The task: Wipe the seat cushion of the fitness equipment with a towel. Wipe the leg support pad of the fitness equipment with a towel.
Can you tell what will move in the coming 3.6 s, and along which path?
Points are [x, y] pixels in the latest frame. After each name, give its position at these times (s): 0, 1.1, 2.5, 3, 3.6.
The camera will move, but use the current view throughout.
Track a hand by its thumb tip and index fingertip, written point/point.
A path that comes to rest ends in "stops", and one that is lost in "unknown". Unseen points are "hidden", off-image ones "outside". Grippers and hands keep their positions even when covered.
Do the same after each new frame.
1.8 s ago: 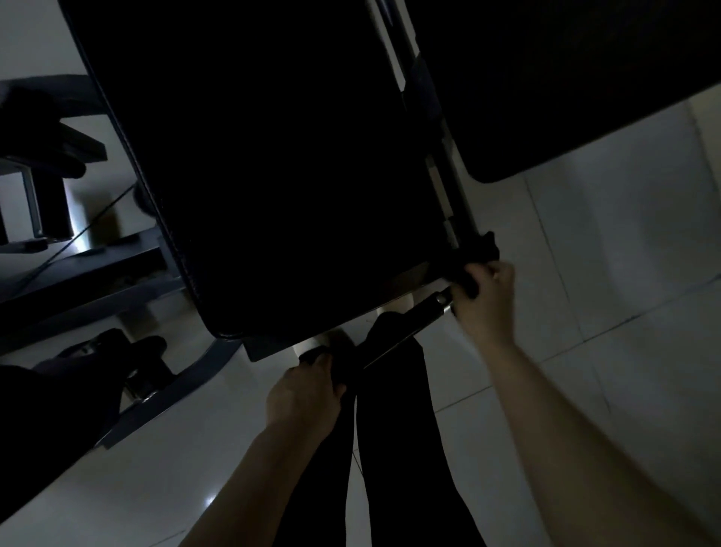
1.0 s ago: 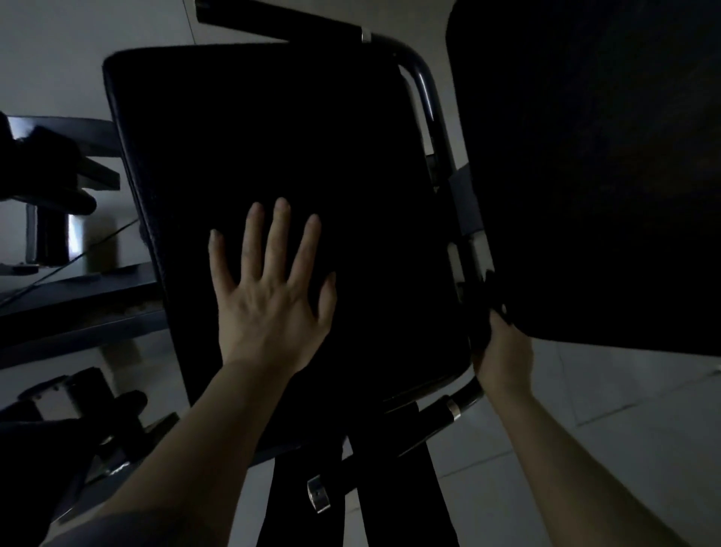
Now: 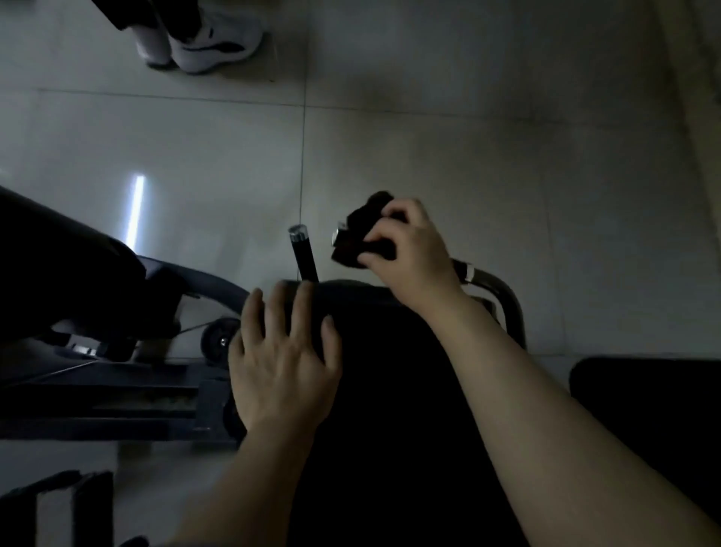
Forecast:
dark red towel: [366, 229] [529, 348] hidden outside outside
left hand: [326, 321]/[303, 288] [323, 324]/[301, 304] unknown
right hand: [365, 257]/[371, 244] [507, 317]/[514, 313] unknown

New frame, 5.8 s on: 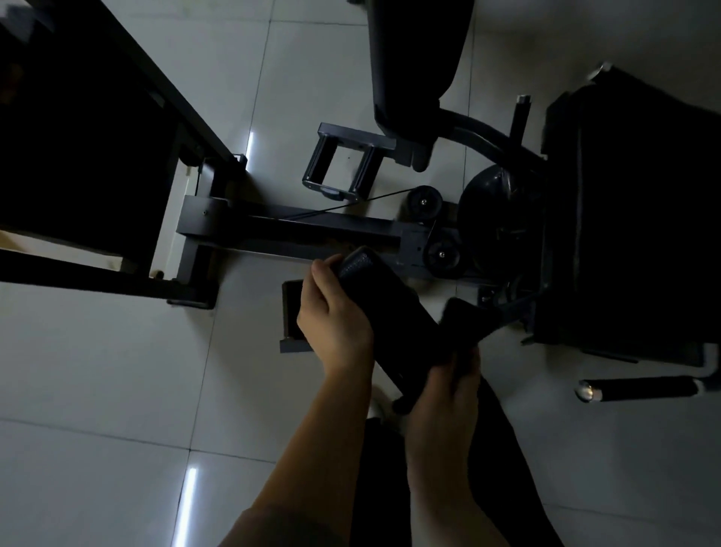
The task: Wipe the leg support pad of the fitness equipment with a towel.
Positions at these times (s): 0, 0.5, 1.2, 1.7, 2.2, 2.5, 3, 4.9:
dark red towel: [453, 333] [326, 268] [385, 299] [340, 244] [418, 292] [373, 263] outside hidden
left hand: [313, 265]/[343, 256] [312, 278]/[344, 284] [349, 253]/[353, 259] [329, 252]/[344, 258] [319, 254]/[325, 240] [326, 253]/[318, 228] [363, 115]/[346, 100] outside
right hand: [441, 348]/[452, 317] [318, 229]/[315, 249] [379, 278]/[368, 281] [345, 234]/[322, 230] [408, 279]/[398, 262] [370, 241]/[354, 235] outside unknown

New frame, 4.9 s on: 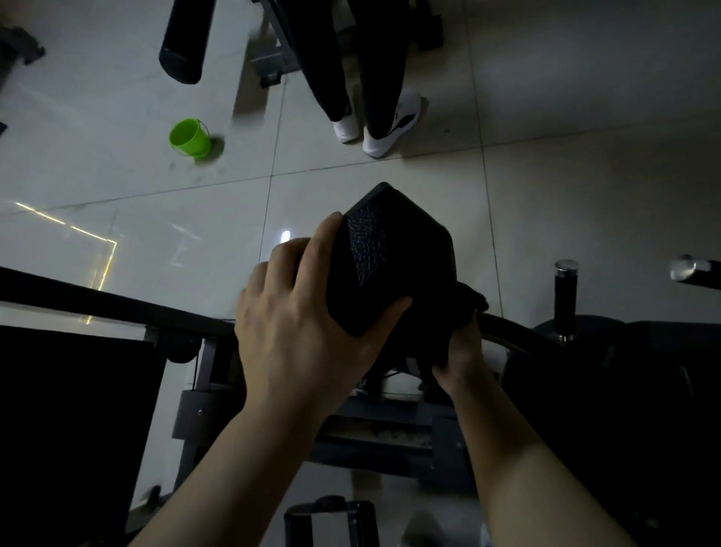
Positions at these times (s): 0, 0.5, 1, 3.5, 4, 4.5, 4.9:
dark red towel: hidden hidden [362, 242] [448, 325] [362, 369] [362, 385] outside
left hand: [404, 286]/[331, 217] [408, 297]/[337, 216] [161, 273]/[263, 259] [335, 217]/[319, 281] [325, 219]/[332, 270] [318, 203]/[302, 280] [362, 389]/[338, 346]

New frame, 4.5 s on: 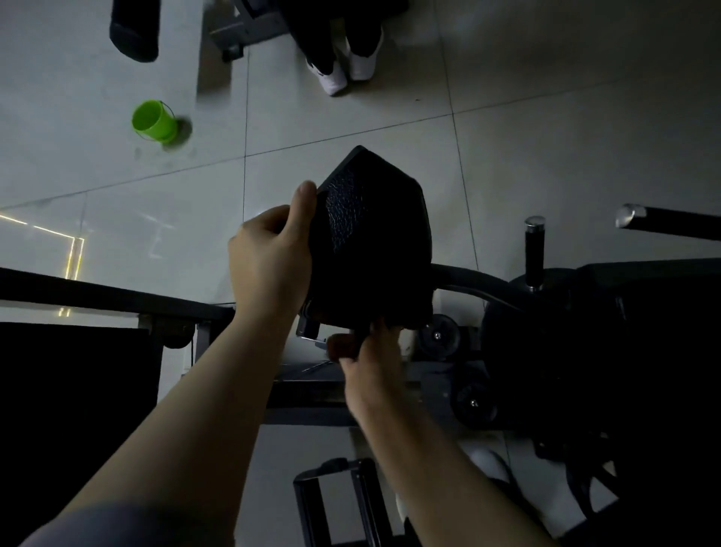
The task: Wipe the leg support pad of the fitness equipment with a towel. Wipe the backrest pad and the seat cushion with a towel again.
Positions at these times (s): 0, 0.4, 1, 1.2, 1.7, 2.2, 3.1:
dark red towel: [355, 341] [430, 434] hidden hidden hidden hidden hidden
left hand: [306, 178]/[297, 247] [358, 321]/[335, 295] unknown
right hand: [364, 316]/[361, 308] [512, 403]/[434, 395] unknown

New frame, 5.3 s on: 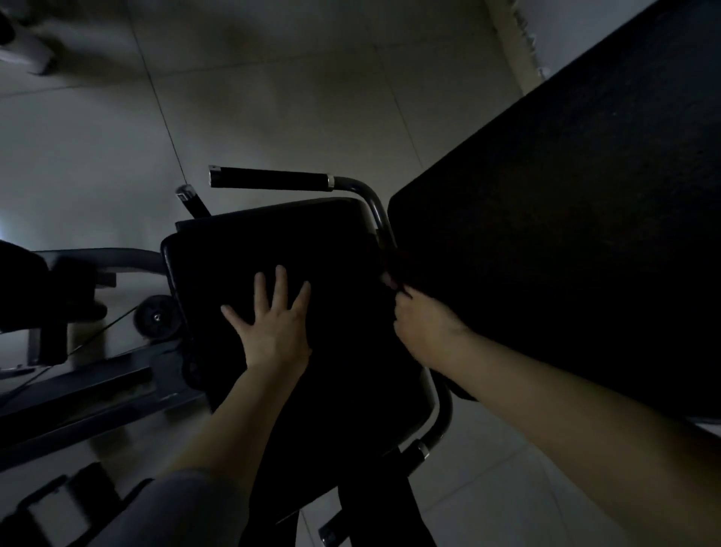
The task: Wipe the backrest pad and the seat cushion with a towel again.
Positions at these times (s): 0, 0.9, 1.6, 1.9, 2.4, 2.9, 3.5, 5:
dark red towel: [411, 276] outside [582, 399] [609, 411] outside outside [631, 200] [451, 289]
left hand: [312, 341]/[307, 274] outside outside outside [636, 282]/[690, 265] [521, 271]/[590, 246] [495, 239]/[518, 211] [361, 297]/[327, 242]
right hand: [419, 337]/[404, 313] outside [587, 402]/[585, 384] [660, 417]/[622, 388] outside [662, 177]/[671, 63] [576, 324]/[586, 217] [434, 339]/[412, 288]

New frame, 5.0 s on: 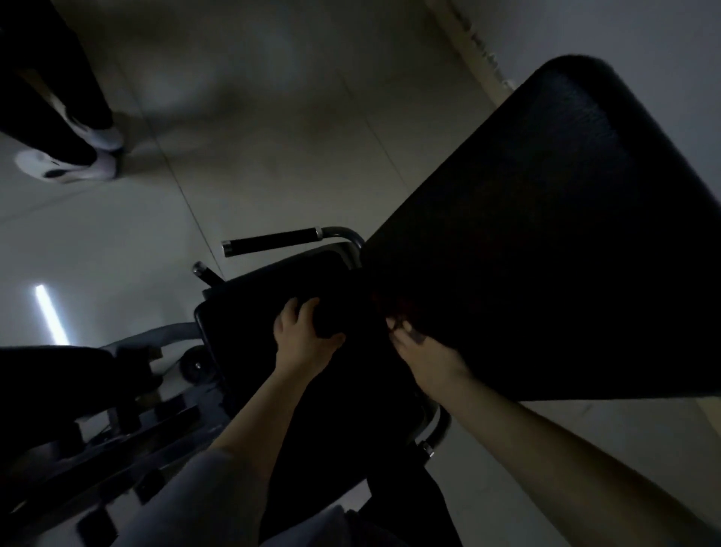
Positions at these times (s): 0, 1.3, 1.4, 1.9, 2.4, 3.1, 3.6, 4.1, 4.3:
dark red towel: [415, 316] [589, 135] [581, 214] outside outside outside hidden hidden hidden
left hand: [341, 334]/[312, 294] [390, 323]/[377, 295] [414, 351]/[413, 326] [487, 468]/[520, 496] outside outside unknown
right hand: [407, 357]/[384, 319] [532, 210]/[526, 138] [547, 292]/[531, 235] outside/[457, 486] outside unknown

